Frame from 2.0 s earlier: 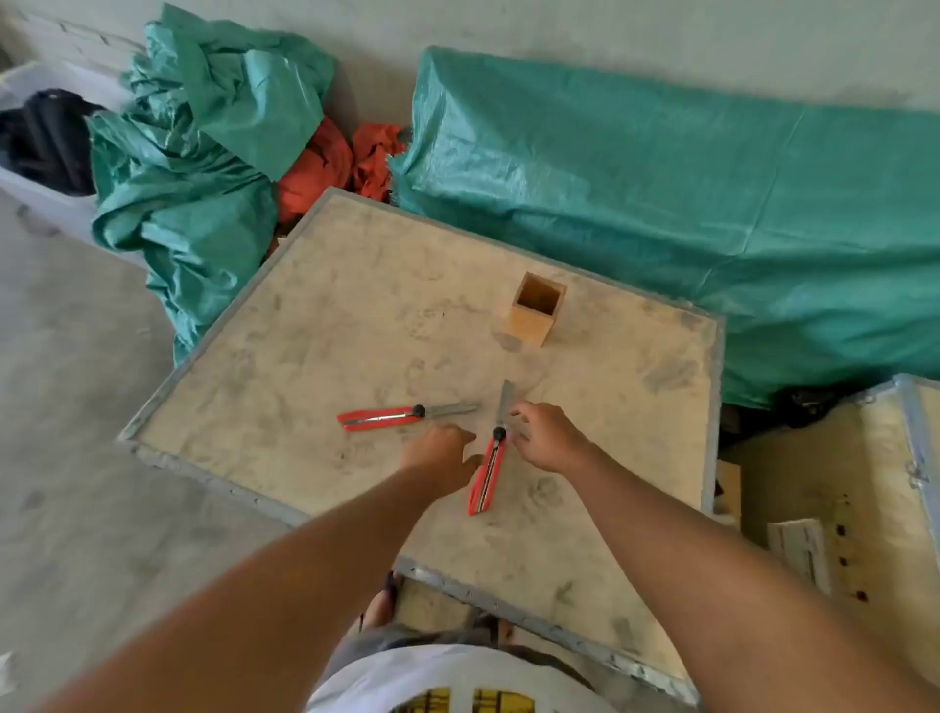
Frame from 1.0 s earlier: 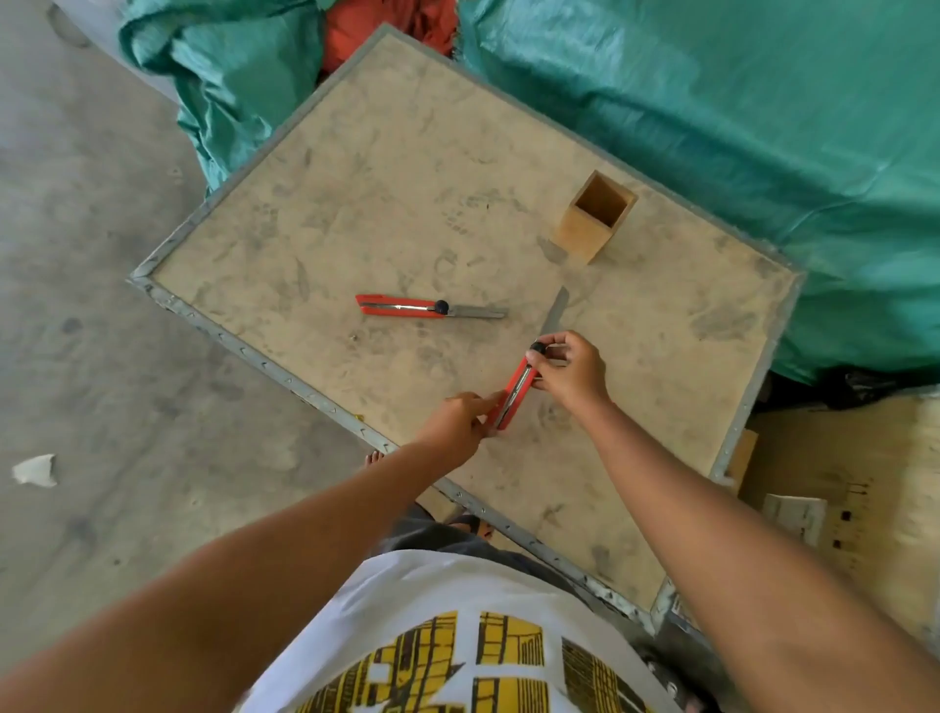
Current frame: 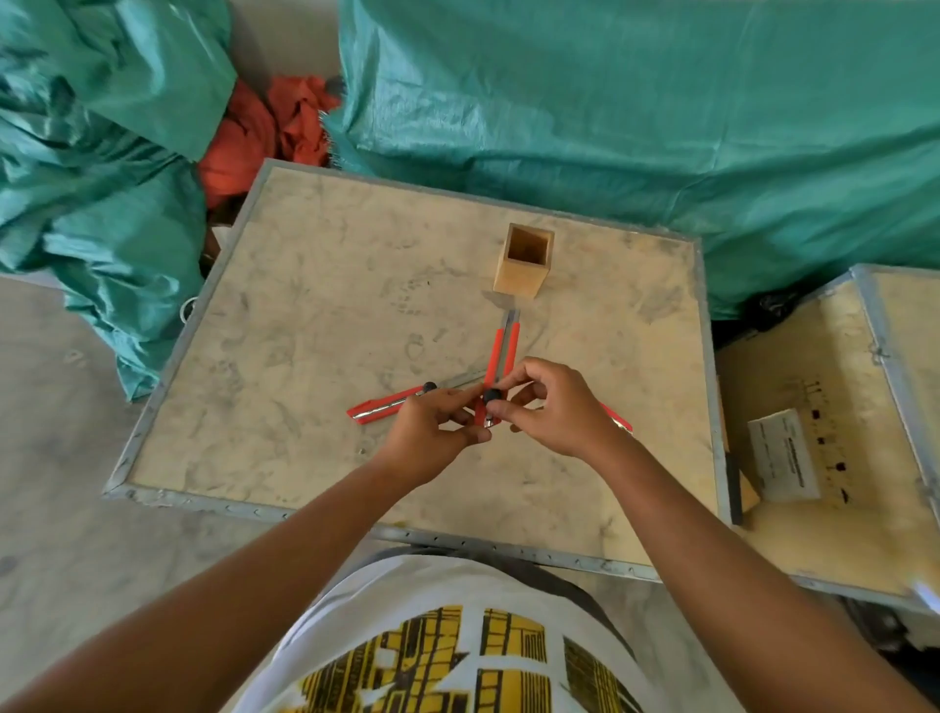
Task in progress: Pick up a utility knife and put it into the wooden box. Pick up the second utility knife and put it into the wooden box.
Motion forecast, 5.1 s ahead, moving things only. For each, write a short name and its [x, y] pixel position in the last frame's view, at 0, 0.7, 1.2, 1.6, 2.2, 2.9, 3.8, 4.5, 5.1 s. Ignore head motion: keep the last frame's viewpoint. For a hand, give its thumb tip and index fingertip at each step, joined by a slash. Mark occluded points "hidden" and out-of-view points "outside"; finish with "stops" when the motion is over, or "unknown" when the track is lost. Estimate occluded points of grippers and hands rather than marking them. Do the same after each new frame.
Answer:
red utility knife: [498, 368] [533, 348] [568, 246] [562, 222] [537, 245] [541, 236] stops
red utility knife: [399, 401] [399, 401] [399, 401] [399, 401] [399, 401] [399, 401] [423, 396] [596, 311] [595, 286]
left hand: [487, 435]/[490, 386] [523, 420]/[523, 368] [541, 304]/[540, 265] [521, 256]/[500, 228] [515, 258]/[508, 233] [429, 355]/[424, 345] [393, 424]/[401, 400] [575, 372]/[579, 327] [595, 362]/[586, 315]
right hand: [491, 405]/[496, 391] [523, 378]/[539, 372] [583, 254]/[574, 234] [570, 227]/[564, 209] [561, 243]/[547, 230] [465, 347]/[454, 338] [441, 379]/[441, 371] [619, 290]/[607, 275] [607, 329]/[596, 310]

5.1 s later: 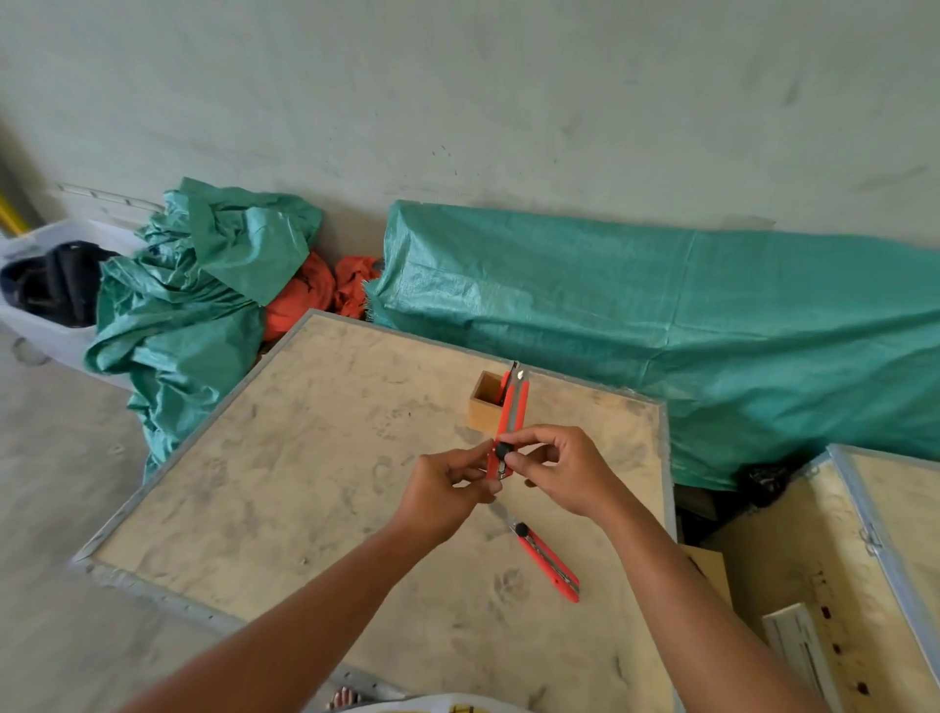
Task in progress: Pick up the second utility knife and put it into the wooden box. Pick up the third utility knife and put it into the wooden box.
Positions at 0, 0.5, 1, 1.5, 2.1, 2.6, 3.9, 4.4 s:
red utility knife: [508, 422] [484, 414] [494, 418] [518, 365] [492, 375] stops
red utility knife: [542, 556] [542, 556] [542, 556] [542, 556] [542, 556] [542, 556] [534, 575] [510, 500]
left hand: [496, 486]/[493, 444] [457, 478]/[463, 436] [461, 469]/[469, 430] [483, 402]/[484, 378] [480, 402]/[480, 379] [478, 405]/[474, 384] [507, 519]/[507, 508] [481, 483]/[478, 459]
right hand: [507, 457]/[498, 439] [462, 452]/[475, 438] [483, 421]/[487, 419] [519, 370]/[518, 358] [497, 382]/[492, 374] [506, 397]/[508, 387] [523, 549]/[521, 541] [513, 474]/[515, 462]

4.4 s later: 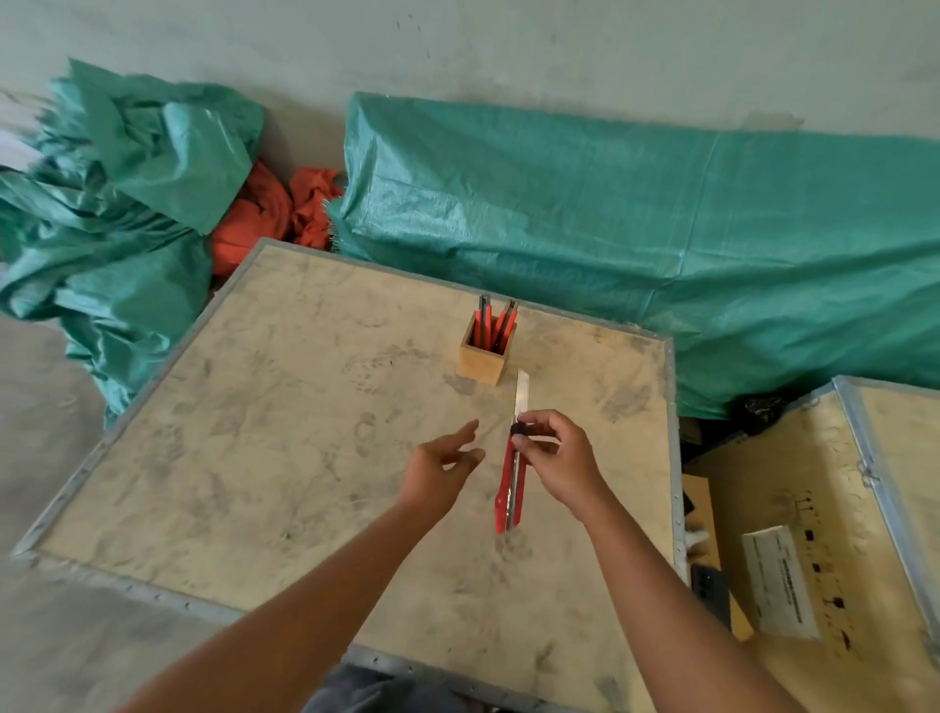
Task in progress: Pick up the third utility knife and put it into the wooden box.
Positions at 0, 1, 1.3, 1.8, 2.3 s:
red utility knife: [513, 465] [472, 406] [479, 402] [504, 385] [516, 351]
left hand: [481, 450]/[475, 422] [445, 462]/[459, 426] [455, 459]/[463, 422] [483, 439]/[490, 405] [484, 400]/[503, 366]
right hand: [517, 437]/[519, 423] [475, 449]/[463, 423] [472, 440]/[480, 428] [501, 423]/[501, 405] [525, 366]/[522, 345]

